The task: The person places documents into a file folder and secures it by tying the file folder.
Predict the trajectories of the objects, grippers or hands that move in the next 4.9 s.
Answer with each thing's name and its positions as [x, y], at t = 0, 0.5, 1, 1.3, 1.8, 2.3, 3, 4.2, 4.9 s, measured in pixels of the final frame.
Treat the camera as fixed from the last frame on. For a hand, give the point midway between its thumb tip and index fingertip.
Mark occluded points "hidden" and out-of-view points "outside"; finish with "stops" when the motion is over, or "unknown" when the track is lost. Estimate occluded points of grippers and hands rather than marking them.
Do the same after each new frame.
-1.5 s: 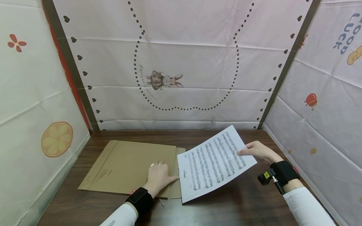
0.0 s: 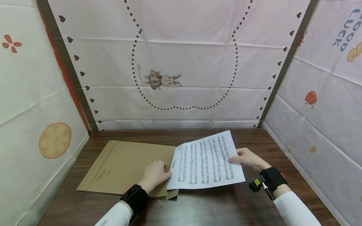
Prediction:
right hand: [219, 159] [220, 166] [222, 166] [221, 164] [218, 159] [217, 161] [214, 162] [214, 162] [218, 164]

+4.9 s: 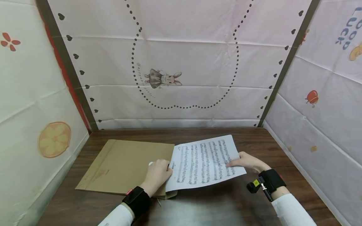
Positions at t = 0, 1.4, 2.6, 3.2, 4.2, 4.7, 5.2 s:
white sheet music page: [204, 163] [201, 163] [201, 163] [197, 166] [189, 165] [185, 166] [182, 166]
right hand: [218, 164] [214, 163] [216, 163] [211, 166] [191, 164] [181, 164] [176, 163]

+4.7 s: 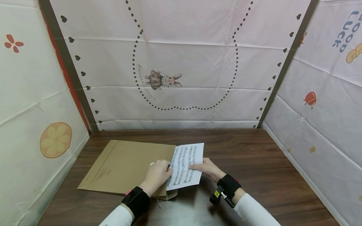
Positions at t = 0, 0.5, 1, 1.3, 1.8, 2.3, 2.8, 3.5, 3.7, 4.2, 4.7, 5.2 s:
white sheet music page: [185, 166] [182, 167] [181, 166] [181, 167] [180, 167] [177, 170] [175, 169] [173, 166] stops
right hand: [181, 164] [176, 164] [174, 164] [174, 165] [172, 166] [167, 167] [163, 167] [161, 168] [160, 168] [163, 172] [161, 175] [161, 176]

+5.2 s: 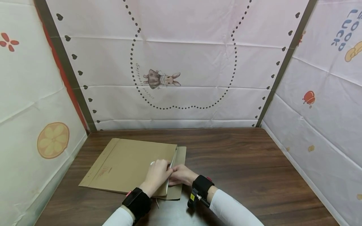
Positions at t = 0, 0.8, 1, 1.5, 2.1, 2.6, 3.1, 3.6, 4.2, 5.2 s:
left hand: [162, 169] [163, 172] [162, 172] [160, 171] [157, 169] [145, 165] [133, 170] [133, 171] stops
right hand: [160, 176] [167, 176] [170, 173] [172, 167] [163, 175] [161, 177] [161, 174] [157, 176] [157, 175] [165, 189]

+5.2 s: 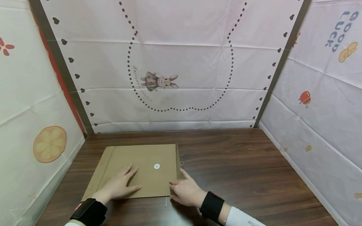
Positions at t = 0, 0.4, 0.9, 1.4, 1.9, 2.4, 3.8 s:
brown string-tie file folder: [136, 171] [143, 171] [154, 170] [164, 172] [170, 178] [172, 181] [177, 185]
left hand: [133, 176] [122, 176] [128, 182] [135, 189] [146, 201] [154, 202] [158, 195]
right hand: [163, 191] [173, 187] [185, 174] [188, 167] [178, 174] [178, 176] [183, 169]

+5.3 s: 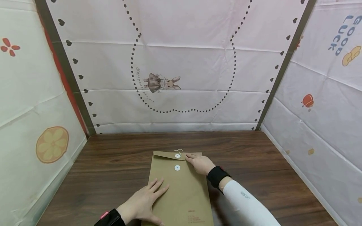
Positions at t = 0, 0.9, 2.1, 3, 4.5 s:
left hand: [160, 203] [160, 172] [159, 172] unknown
right hand: [182, 159] [183, 161] [173, 156] [171, 154] [154, 180]

